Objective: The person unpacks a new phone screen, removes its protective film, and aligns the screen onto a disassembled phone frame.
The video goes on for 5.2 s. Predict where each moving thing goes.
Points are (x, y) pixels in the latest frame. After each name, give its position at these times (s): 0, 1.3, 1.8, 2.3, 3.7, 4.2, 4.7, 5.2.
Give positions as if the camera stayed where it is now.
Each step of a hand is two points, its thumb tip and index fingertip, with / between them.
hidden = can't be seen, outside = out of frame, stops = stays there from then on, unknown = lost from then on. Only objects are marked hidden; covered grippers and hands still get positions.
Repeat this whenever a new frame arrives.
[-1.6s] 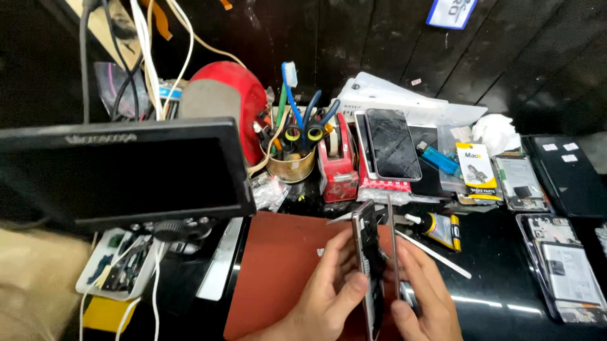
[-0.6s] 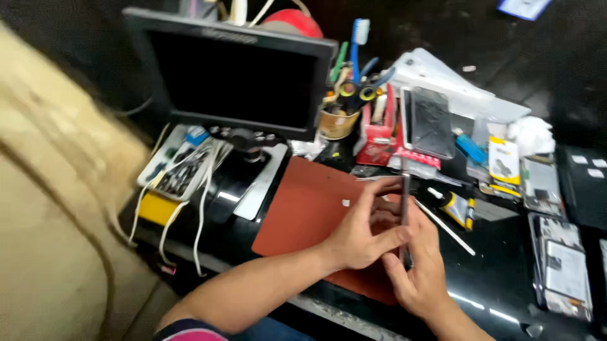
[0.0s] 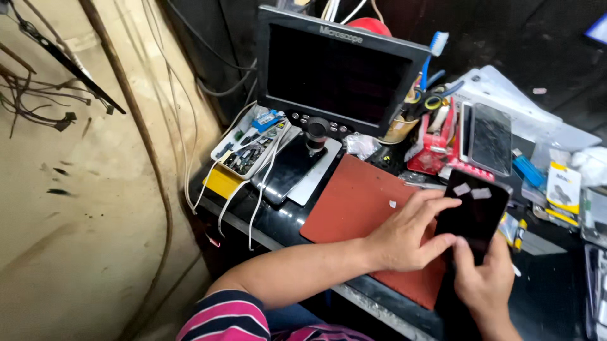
black phone with two white stickers: (471, 216) (460, 221) (457, 220) (447, 221) (427, 208) (430, 204) (408, 196) (408, 195)
left hand: (450, 238)/(456, 201) (328, 166)/(293, 144) (326, 170)/(298, 141) (329, 170)/(299, 159) (426, 209)/(420, 182) (423, 206)/(416, 179) (410, 194)/(406, 175) (411, 194)/(405, 170)
right hand: (462, 240)/(474, 222) (457, 245)/(467, 221) (453, 244)/(465, 220) (450, 242)/(454, 218) (438, 240)/(454, 208) (450, 245)/(464, 208) (473, 241)/(484, 210) (474, 242)/(488, 210)

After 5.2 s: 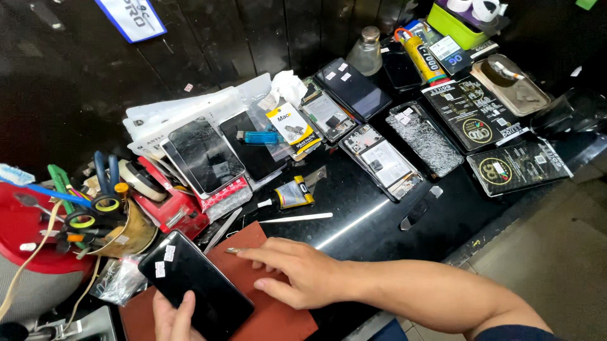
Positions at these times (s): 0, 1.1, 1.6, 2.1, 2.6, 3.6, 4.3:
black phone with two white stickers: (196, 286) (232, 254) (295, 202) (359, 176) (337, 190) (343, 186) (415, 85)
small precision screwdriver: (239, 252) (239, 252) (239, 252) (239, 252) (254, 258) (262, 229) (262, 229)
left hand: (190, 293)/(172, 267) (246, 304)/(219, 249) (233, 294)/(240, 273) (273, 300)/(277, 275) (231, 279)/(229, 269) (262, 274)/(257, 260) (260, 273)/(255, 258)
right hand: (259, 284)/(235, 253) (257, 298)/(249, 225) (313, 239)/(309, 181) (368, 209)/(371, 163) (341, 222)/(354, 175) (348, 214)/(356, 175) (410, 107)/(430, 79)

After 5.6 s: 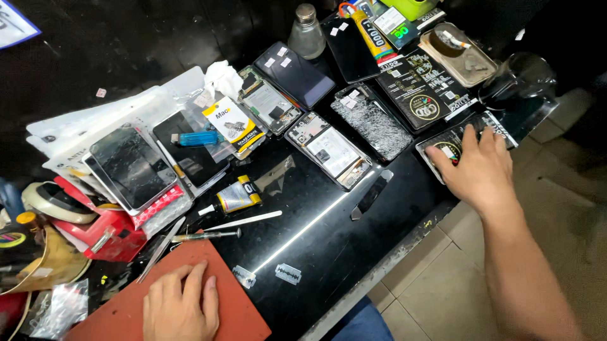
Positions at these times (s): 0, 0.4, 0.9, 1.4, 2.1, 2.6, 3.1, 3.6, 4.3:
black OG screen box: (465, 147) (432, 174) (399, 206) (393, 217) stops
left hand: (210, 278)/(202, 261) (210, 279)/(203, 262) (211, 281)/(203, 263) (332, 281)/(327, 250) (321, 287)/(320, 256) stops
right hand: (432, 148)/(470, 126) (410, 196)/(436, 155) (399, 248)/(407, 195) (442, 149)/(496, 128) (452, 171)/(492, 133) (460, 169)/(498, 137) (453, 160)/(502, 133) (432, 147)/(494, 124) (428, 152)/(493, 131)

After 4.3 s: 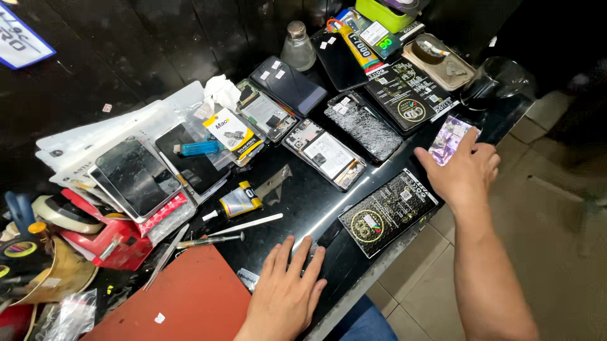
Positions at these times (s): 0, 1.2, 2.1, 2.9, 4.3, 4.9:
black OG screen box: (388, 212) (388, 212) (358, 220) (185, 291) (152, 290) (178, 256)
new phone screen with yellow backing: hidden hidden hidden hidden (221, 225) (279, 118)
clear plastic sleeve: hidden hidden hidden hidden (224, 221) (276, 120)
left hand: (325, 282)/(321, 250) (325, 282)/(314, 246) (302, 258)/(283, 230) (211, 322)/(139, 273) (212, 280)/(147, 249) (234, 244)/(169, 213)
right hand: (418, 151)/(475, 128) (400, 130)/(407, 104) (364, 244)/(349, 198) (221, 311)/(185, 255) (237, 213)/(234, 221) (322, 102)/(315, 106)

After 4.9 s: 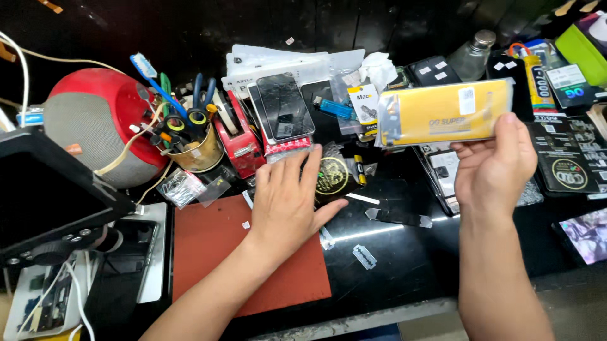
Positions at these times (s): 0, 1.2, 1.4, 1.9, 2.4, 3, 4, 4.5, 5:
black OG screen box: (303, 186) (313, 163) (307, 186) (319, 178) (287, 136) (324, 154) (318, 161) (319, 169) (316, 182)
new phone screen with yellow backing: (446, 113) (322, 190) (366, 157) (360, 176) (313, 157) (332, 182) (326, 194) (327, 202) (326, 207)
clear plastic sleeve: (442, 114) (322, 190) (363, 158) (360, 176) (315, 154) (337, 179) (331, 191) (332, 201) (328, 206)
left hand: (346, 202)/(317, 147) (290, 207)/(296, 194) (292, 207)/(283, 178) (293, 190)/(291, 182) (290, 185)/(283, 173) (298, 196)/(296, 178) (288, 199)/(290, 182) (287, 202)/(292, 183) (290, 215)/(293, 201)
right hand: (507, 117)/(493, 118) (365, 169)/(361, 163) (416, 139)/(412, 135) (397, 145)/(386, 143) (347, 128)/(349, 116) (391, 144)/(390, 138) (395, 166)/(380, 172) (379, 187)/(369, 188) (373, 184)/(373, 188)

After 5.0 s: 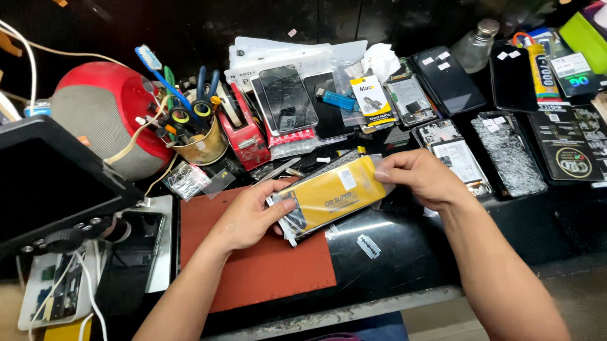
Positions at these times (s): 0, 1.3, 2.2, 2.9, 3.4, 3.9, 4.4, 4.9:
black OG screen box: (321, 170) (310, 160) (305, 151) (324, 194) (315, 171) (347, 70) (356, 92) (362, 95)
new phone screen with yellow backing: (330, 196) (340, 175) (335, 168) (354, 170) (400, 140) (488, 102) (508, 100) (513, 131)
clear plastic sleeve: (332, 195) (332, 179) (318, 173) (324, 188) (317, 173) (360, 70) hidden hidden
left hand: (294, 204)/(297, 191) (300, 219)/(286, 163) (281, 203)/(261, 148) (299, 198)/(297, 173) (288, 187)/(288, 175) (327, 104)/(341, 90) (389, 146)/(375, 103) (468, 154)/(422, 150)
right hand: (377, 173)/(376, 177) (388, 153)/(387, 156) (382, 158)/(381, 160) (393, 144)/(390, 149) (441, 120)/(437, 123) (542, 106)/(535, 110) (575, 101)/(560, 100) (578, 100)/(548, 107)

